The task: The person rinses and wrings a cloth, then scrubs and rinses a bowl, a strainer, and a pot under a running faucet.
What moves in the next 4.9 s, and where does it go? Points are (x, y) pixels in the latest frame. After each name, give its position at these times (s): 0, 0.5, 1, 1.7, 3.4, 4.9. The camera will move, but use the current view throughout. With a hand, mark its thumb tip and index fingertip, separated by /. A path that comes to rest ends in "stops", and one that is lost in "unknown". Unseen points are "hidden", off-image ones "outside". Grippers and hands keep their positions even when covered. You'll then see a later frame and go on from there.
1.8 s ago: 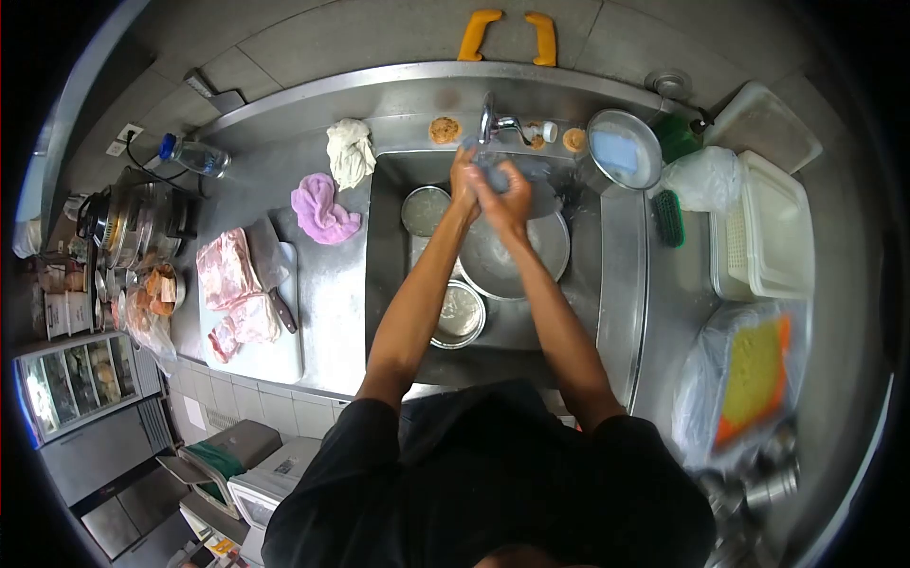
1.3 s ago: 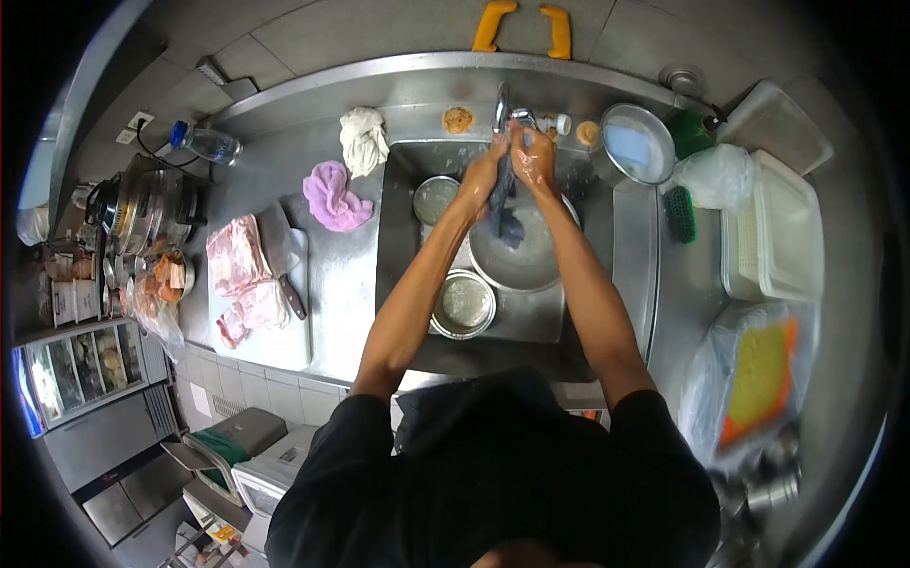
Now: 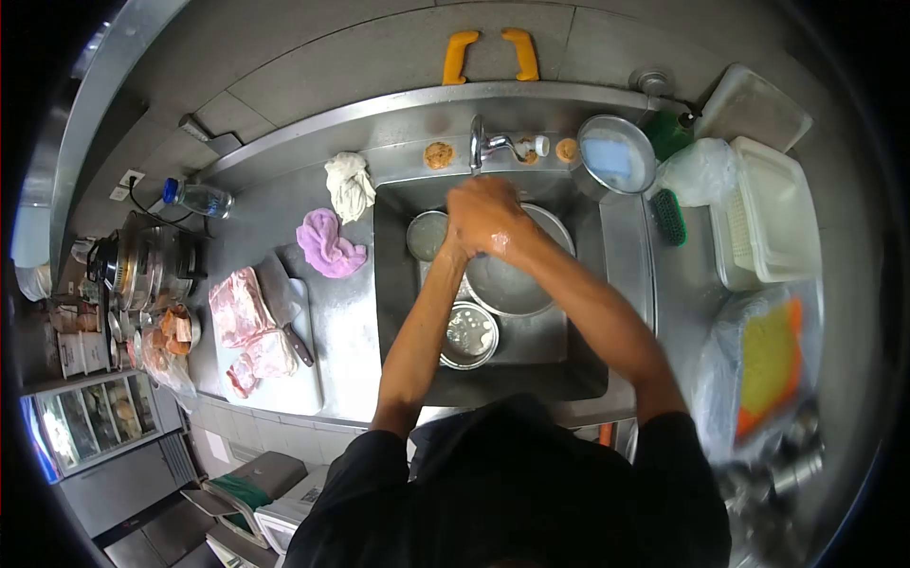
gray-blue cloth: (480, 242) (478, 267) (478, 240) (479, 194) (468, 202) (478, 211)
left hand: (468, 193)/(488, 190) (463, 223)/(474, 232) (464, 218)/(476, 222) (478, 160)/(481, 161) (474, 169)/(475, 169) (429, 163)/(446, 160)
right hand: (443, 221)/(456, 217) (306, 382)/(310, 356) (458, 280)/(458, 267) (473, 205)/(477, 197) (461, 182)/(464, 185) (498, 193)/(499, 187)

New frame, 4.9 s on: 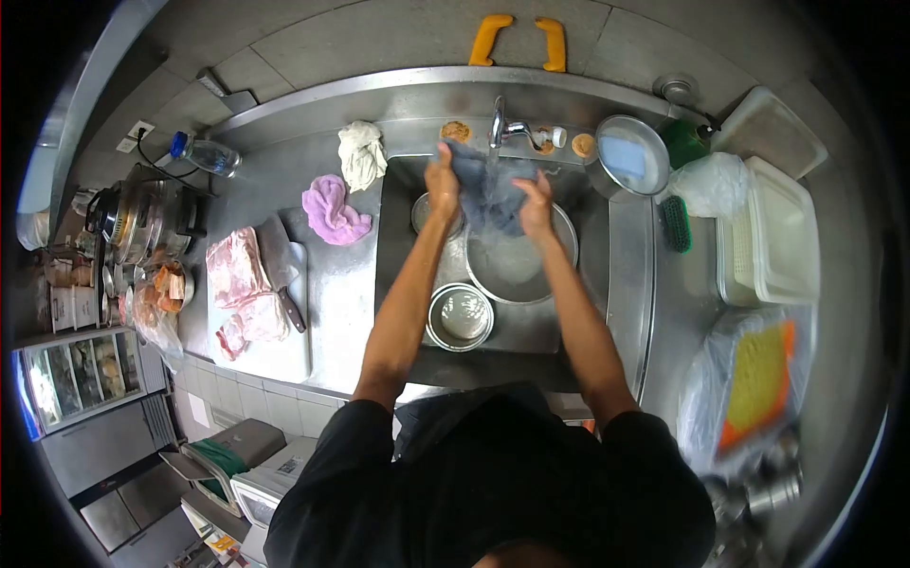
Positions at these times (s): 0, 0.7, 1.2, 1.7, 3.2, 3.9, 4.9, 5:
gray-blue cloth: (491, 192) (509, 202) (505, 184) (490, 180) (498, 190) (509, 212) (525, 193) (528, 183)
left hand: (447, 139)/(464, 138) (518, 172)/(514, 172) (477, 133)/(483, 127) (489, 161)/(499, 157) (491, 163)/(510, 162) (504, 166)/(509, 175) (545, 200)/(535, 166) (549, 198)/(538, 167)
right hand: (513, 177)/(513, 171) (526, 129)/(532, 139) (556, 172)/(557, 180) (479, 173)/(485, 178) (473, 157)/(487, 160) (520, 156)/(502, 174) (522, 214)/(528, 195) (499, 203)/(510, 185)

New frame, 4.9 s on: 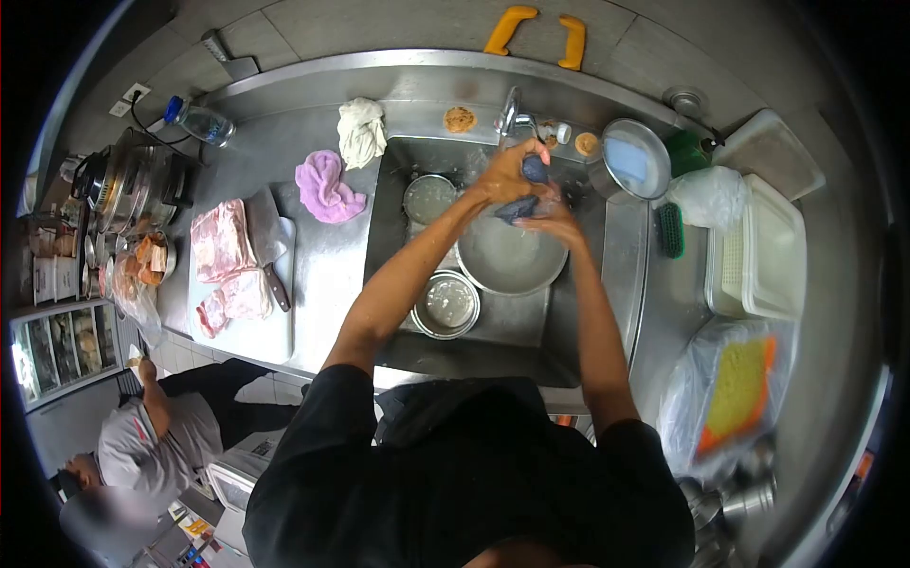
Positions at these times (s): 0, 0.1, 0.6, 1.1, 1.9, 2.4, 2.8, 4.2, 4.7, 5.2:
gray-blue cloth: (529, 185) (533, 175) (491, 165) (514, 193) (496, 164) (510, 198) (510, 314) hidden hidden hidden
purple cloth: (328, 187) (328, 187) (328, 187) (328, 187) (328, 187) (328, 187) (328, 187) (328, 187) (328, 187) (353, 191)
left hand: (550, 194)/(543, 159) (555, 192)/(547, 160) (464, 124)/(496, 133) (517, 156)/(509, 144) (502, 145)/(492, 151) (533, 171)/(522, 174) (517, 288)/(501, 285) (389, 457)/(396, 459) (321, 479)/(323, 475) (292, 361)/(291, 354)
right hand: (524, 205)/(530, 187) (500, 192)/(513, 175) (500, 178)/(515, 144) (544, 164)/(477, 159) (486, 187)/(491, 179) (520, 185)/(497, 164) (500, 319)/(497, 325) (403, 308)/(403, 289) (341, 204)/(371, 175) (365, 180)/(371, 176)

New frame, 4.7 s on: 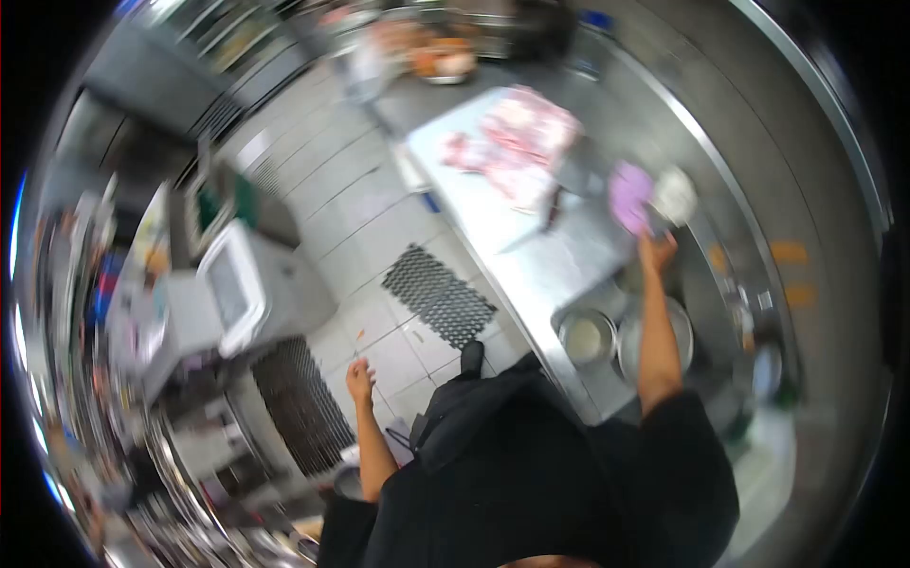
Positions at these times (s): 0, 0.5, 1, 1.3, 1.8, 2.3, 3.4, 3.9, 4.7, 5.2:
purple cloth: (630, 196) (661, 228) (713, 325) (718, 310) (701, 305) (716, 320) (718, 327) (720, 315) (708, 324) (718, 315)
left hand: (363, 358)/(364, 357) (562, 272)/(560, 266) (731, 311)/(731, 298) (735, 295)/(727, 294) (734, 311)/(741, 290) (740, 297)/(734, 292) (748, 318)/(743, 323) (756, 293)/(751, 293) (743, 299)/(738, 314) (754, 297)/(749, 297)
right hand: (643, 223)/(669, 231) (684, 237)/(683, 237) (743, 302)/(737, 301) (755, 305)/(751, 302) (749, 300)/(754, 301) (727, 321)/(728, 318) (748, 305)/(746, 309) (716, 336)/(713, 331) (737, 309)/(735, 310) (722, 334)/(722, 329)

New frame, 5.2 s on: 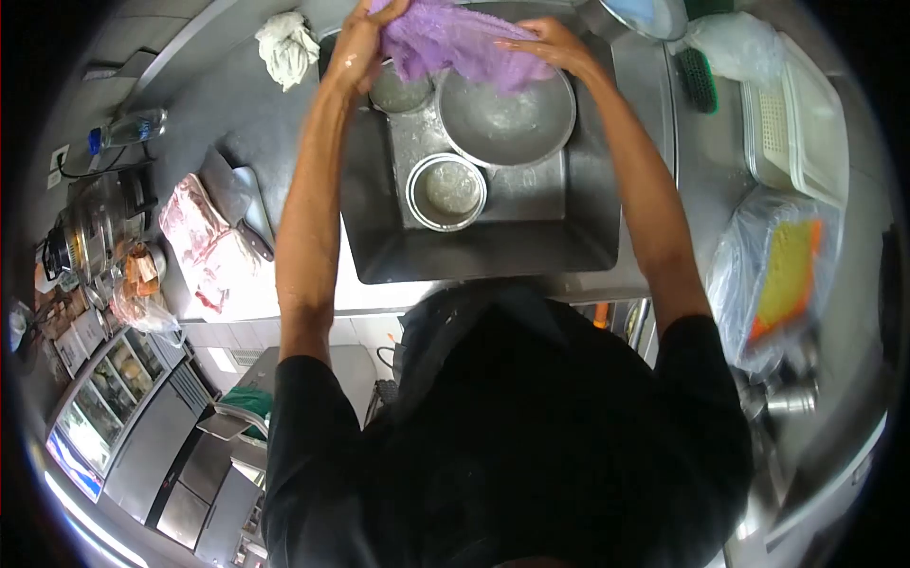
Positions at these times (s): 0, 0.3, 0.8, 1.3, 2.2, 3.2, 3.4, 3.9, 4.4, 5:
purple cloth: (455, 43) (456, 20) (471, 57) (450, 44) (471, 62) (522, 68) (483, 77) (473, 44) (523, 64) (505, 59)
left hand: outside outside/(459, 2) (477, 27)/(475, 20) outside/(413, 1) (459, 7)/(482, 23) outside (466, 22)/(469, 9) outside (471, 0)/(494, 4) outside
right hand: (497, 45)/(499, 31) (426, 16)/(449, 15) outside/(453, 0) (481, 69)/(490, 55) (460, 8)/outside (466, 7)/(476, 20) outside/(483, 10) (505, 84)/(514, 65) (415, 14)/(428, 18) (512, 40)/(530, 40)

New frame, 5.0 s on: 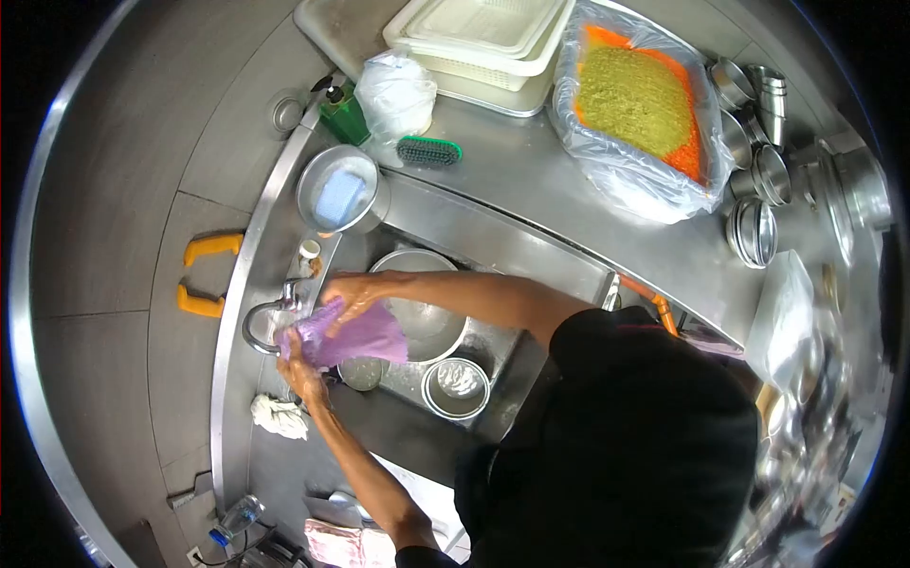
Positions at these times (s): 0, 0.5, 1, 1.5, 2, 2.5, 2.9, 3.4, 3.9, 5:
purple cloth: (350, 335) (312, 325) (310, 346) (351, 345) (359, 323) (352, 333) (342, 332) (354, 344) (305, 343) (312, 325)
left hand: (293, 329)/(291, 322) (287, 333)/(293, 317) (306, 334)/(314, 324) (317, 327)/(319, 318) (279, 358)/(288, 332) (302, 316)/(326, 299) (301, 316)/(317, 302) (327, 334)/(312, 323) (345, 335)/(326, 329) (275, 333)/(281, 315)
right hand: (336, 329)/(345, 307) (304, 338)/(306, 333) (301, 349)/(310, 343) (309, 345)/(312, 325) (363, 292)/(363, 287) (308, 325)/(316, 317) (303, 309)/(310, 300) (302, 335)/(311, 329) (304, 342)/(296, 333) (329, 323)/(305, 290)

